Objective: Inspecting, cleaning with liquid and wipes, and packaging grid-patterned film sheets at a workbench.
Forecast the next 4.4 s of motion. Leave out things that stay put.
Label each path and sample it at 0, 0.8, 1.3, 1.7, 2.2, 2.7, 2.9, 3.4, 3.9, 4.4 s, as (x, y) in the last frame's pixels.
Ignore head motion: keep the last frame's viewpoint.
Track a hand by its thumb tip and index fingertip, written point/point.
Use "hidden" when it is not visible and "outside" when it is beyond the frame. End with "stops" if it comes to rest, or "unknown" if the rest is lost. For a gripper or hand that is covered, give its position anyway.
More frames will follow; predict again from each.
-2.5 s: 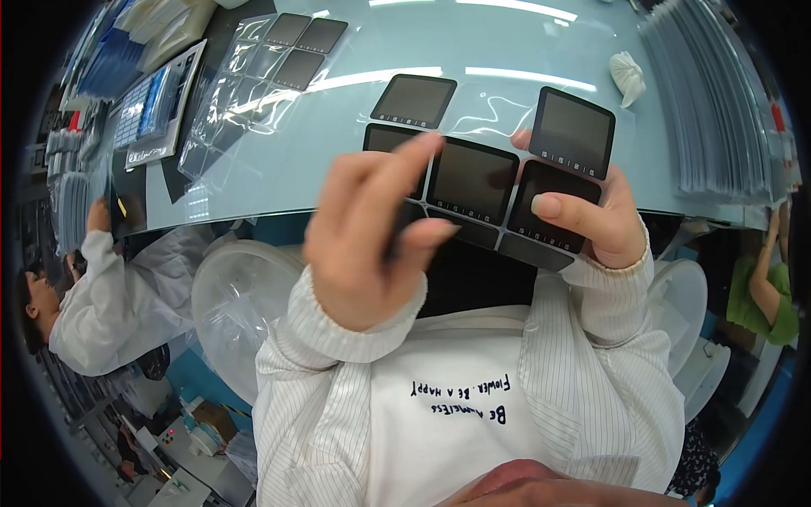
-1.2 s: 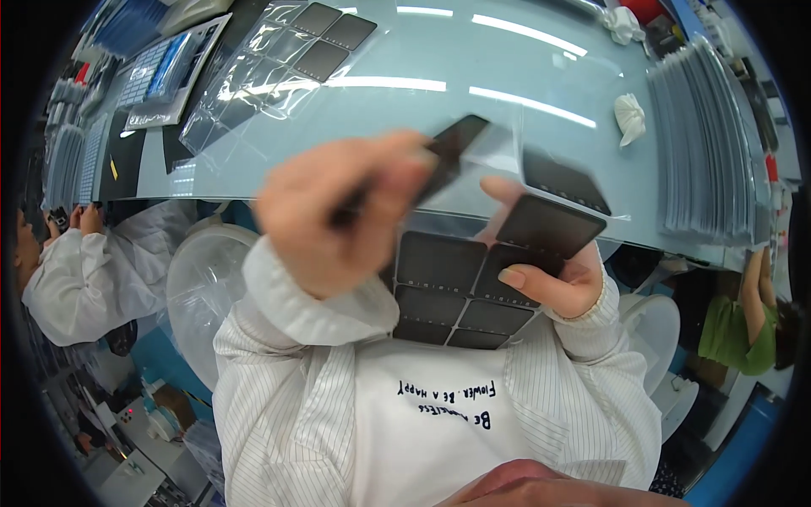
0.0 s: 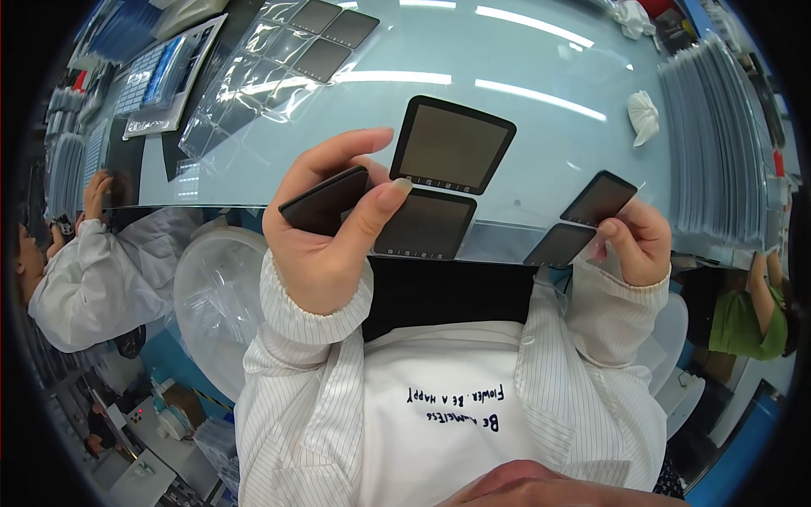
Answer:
film sheet with a grid of black panels: (497, 241) (505, 246) (511, 234) (505, 210) (505, 209) (542, 222) (552, 221) (578, 185) (557, 175) (527, 155)
small stack of black panels: (323, 203) (294, 205) (301, 208) (298, 207) (304, 205) (357, 224) (371, 233) (370, 234) (337, 223) (297, 212)
black square panel: hidden hidden hidden (551, 283) (553, 283) (580, 280) (587, 279) (599, 263) (589, 265) (576, 258)
left hand: (399, 193)/(370, 132) (377, 196)/(336, 134) (302, 213)/(311, 133) (351, 201)/(292, 99) (362, 197)/(306, 95) (419, 228)/(364, 105) (433, 239)/(389, 112) (428, 235)/(409, 137) (393, 220)/(368, 130) (347, 204)/(319, 125)
right hand: (618, 222)/(602, 205) (622, 221)/(624, 224) (654, 193)/(651, 185) (679, 169)/(672, 148) (670, 183)/(653, 151) (673, 177)/(670, 146) (681, 175)/(678, 146) (721, 167)/(717, 139) (717, 151)/(705, 110) (710, 134)/(700, 91)

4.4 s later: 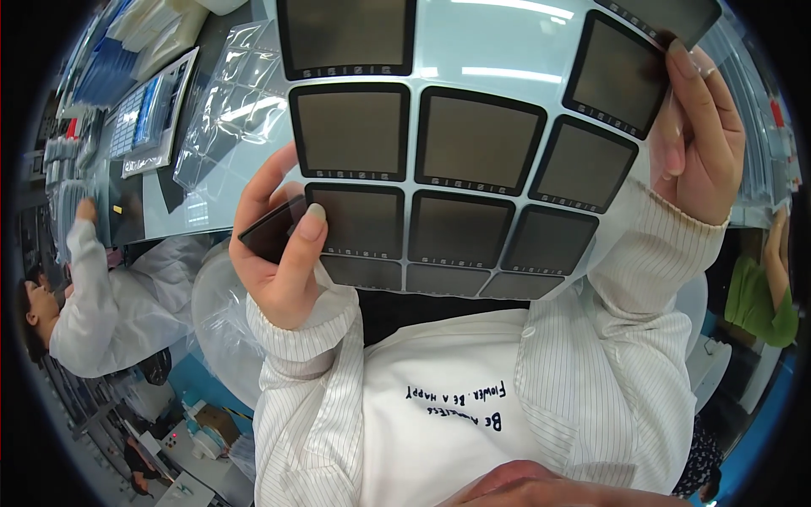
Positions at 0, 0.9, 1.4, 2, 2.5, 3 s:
film sheet with a grid of black panels: (479, 139) (441, 105) (455, 68) (453, 57) (563, 76) (611, 75)
small stack of black panels: (272, 231) (244, 233) (247, 234) (236, 230) (310, 243) (334, 219)
black square panel: (549, 241) (540, 216) (555, 188) (564, 170) (621, 192) (646, 188)
left hand: (315, 216)/(283, 145) (270, 221)/(251, 163) (280, 217)/(258, 163) (268, 209)/(247, 159) (376, 232)/(349, 158) (415, 212)/(391, 120)
right hand: (692, 82)/(672, 35) (661, 9)/outside outside unknown

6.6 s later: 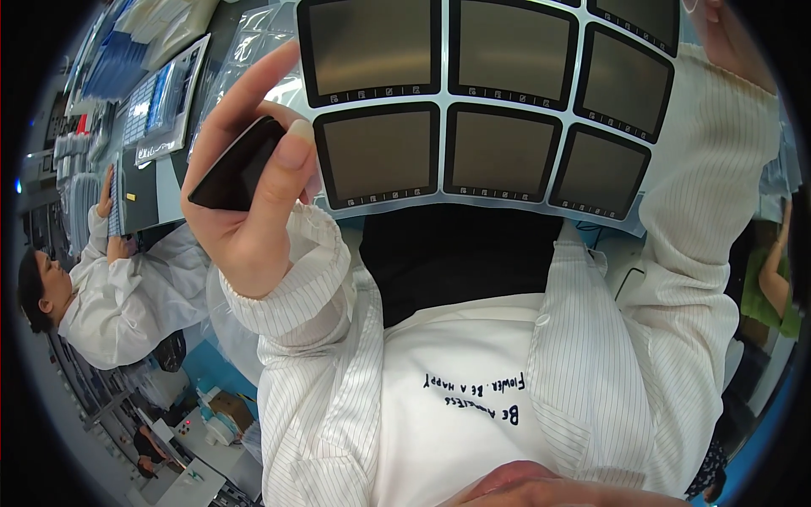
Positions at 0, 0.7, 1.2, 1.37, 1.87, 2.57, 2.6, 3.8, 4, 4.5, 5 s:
film sheet with a grid of black panels: (512, 53) (491, 30) (489, 87) (490, 87) (486, 84) (491, 85) (493, 86) (499, 93) (500, 94) (496, 92) (483, 88)
small stack of black panels: (238, 167) (300, 181) (370, 192) (378, 183) (488, 119) (424, 106) (402, 106) (341, 210) (341, 212) (345, 221) (331, 224)
black square panel: (622, 84) (574, 121) (552, 140) (555, 141) (536, 153) (470, 112) (452, 106) hidden hidden hidden hidden
left hand: (304, 137)/(272, 53) (357, 168)/(321, 92) (416, 202)/(401, 170) (426, 189)/(405, 163) (530, 128)/(507, 134) (462, 97)/(465, 88) (441, 96)/(446, 80) (374, 209)/(373, 177) (388, 215)/(372, 174) (392, 228)/(379, 186) (370, 232)/(367, 193)

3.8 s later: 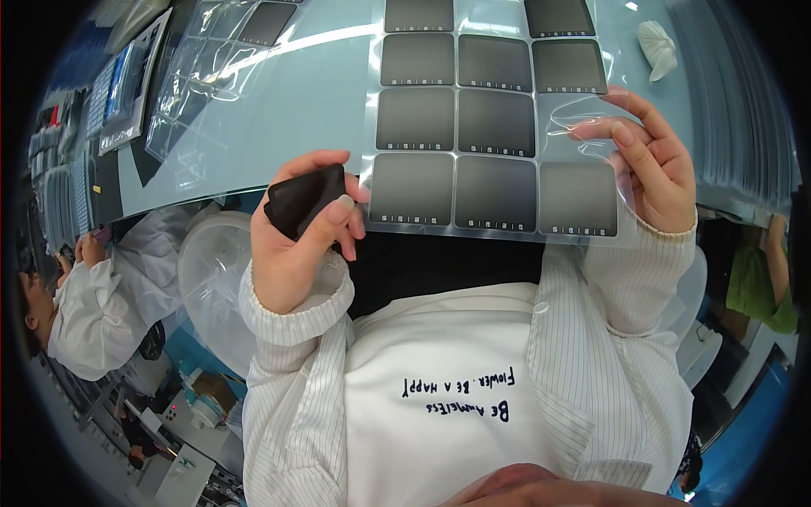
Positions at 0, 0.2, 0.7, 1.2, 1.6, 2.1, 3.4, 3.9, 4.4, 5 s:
film sheet with a grid of black panels: (494, 66) (495, 67) (492, 64) (473, 58) (466, 51) stops
clear plastic backing sheet: (213, 57) (213, 57) (213, 57) (213, 57) (213, 57) (213, 57) (203, 60) (298, 237) (353, 252) (378, 296)
small stack of black panels: (304, 200) (305, 203) (310, 212) (294, 215) (288, 197) hidden hidden hidden hidden hidden
black square panel: hidden hidden hidden hidden hidden hidden outside (403, 180) (464, 161) (476, 286)
black square panel: (266, 23) (266, 23) (266, 23) (266, 23) (266, 23) (266, 23) (277, 21) (427, 291) (473, 291) (382, 323)
black square panel: hidden hidden hidden hidden hidden hidden outside (456, 219) (494, 215) (422, 374)
left hand: (342, 200)/(341, 160) (358, 205)/(340, 156) (364, 219)/(348, 169) (339, 224)/(335, 178) (277, 176)/(285, 169) (195, 178)/(199, 166) (158, 48)/(167, 63) (213, 295)/(236, 294) (241, 292)/(253, 290) (296, 355)/(343, 324)
right hand: (623, 129)/(601, 94) (625, 134)/(606, 94) (634, 143)/(617, 89) (602, 121)/(588, 80) (638, 114)/(592, 90) (684, 109)/(624, 88) (692, 151)/(656, 115) (434, 240)/(456, 98) (432, 262)/(489, 76) (465, 328)/(466, 200)

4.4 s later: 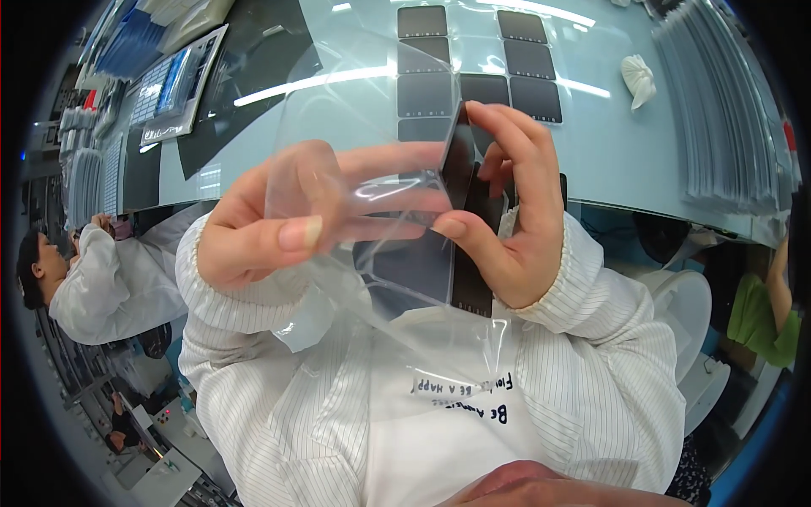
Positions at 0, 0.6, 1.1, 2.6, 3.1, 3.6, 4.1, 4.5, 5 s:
clear plastic backing sheet: (380, 222) (393, 270) (350, 248) (260, 193) (318, 174) (280, 150) (169, 162) (259, 140) (255, 152)
black square panel: (459, 158) (477, 260) (523, 308) (535, 142) stops
black square panel: (473, 285) (392, 313) (391, 350) (358, 222) (410, 219) (356, 224) (239, 187) (308, 222) (299, 218)
black square panel: (485, 209) (424, 333) (455, 335) (394, 145) (464, 161) (418, 150) (261, 105) (252, 123) (241, 148)
left hand: (301, 225)/(302, 238) (321, 308)/(363, 286) (259, 259)/(262, 260) (149, 219)/(189, 209) (243, 179)/(186, 59) (249, 239)/(318, 203) (213, 224)/(215, 217) (286, 268)/(289, 236) (293, 265)/(289, 243)
right hand: (438, 245)/(483, 109) (463, 305)/(463, 193) (528, 377)/(497, 253) (523, 196)/(522, 129) (483, 169)/(466, 106) (443, 150)/(422, 81) (366, 266)/(387, 83) (320, 276)/(322, 112) (315, 280)/(303, 143)

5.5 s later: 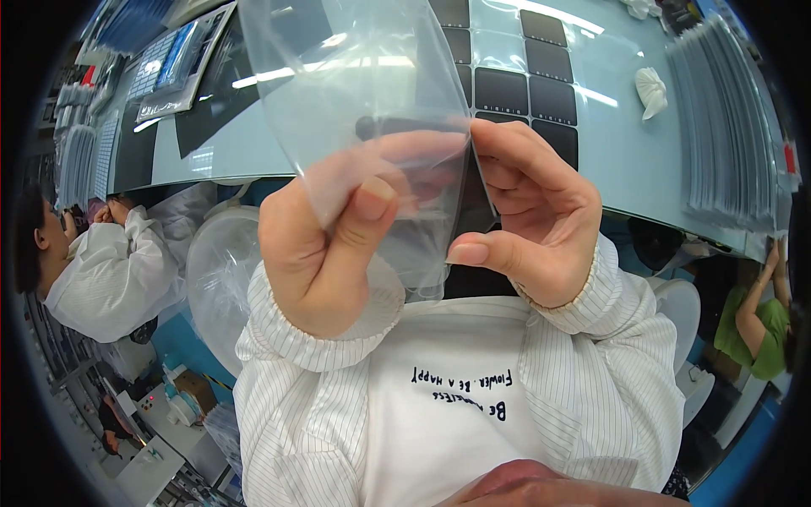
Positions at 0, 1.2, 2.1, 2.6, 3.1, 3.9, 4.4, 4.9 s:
clear plastic backing sheet: (374, 127) (325, 92) (348, 97) (394, 101) (414, 105) (241, 283) (260, 279) hidden
black square panel: (474, 190) (527, 57) (507, 52) stops
black square panel: (393, 128) (378, 66) (415, 92) (476, 120) (515, 170) (521, 60) (520, 31) (510, 20)
left hand: (376, 184)/(400, 202) (243, 111)/(289, 114) (278, 108)/(324, 123) (344, 125)/(392, 151) (357, 124)/(379, 165) (209, 297)/(189, 289) (227, 240)/(234, 241) (395, 183)/(411, 192)
right hand: (455, 271)/(457, 123) (524, 74)/(522, 27) (509, 66)/(510, 51) (485, 172)/(464, 97) (506, 217)/(467, 125) (575, 81)/(578, 25) (523, 43)/(521, 23) (516, 33)/(515, 18)

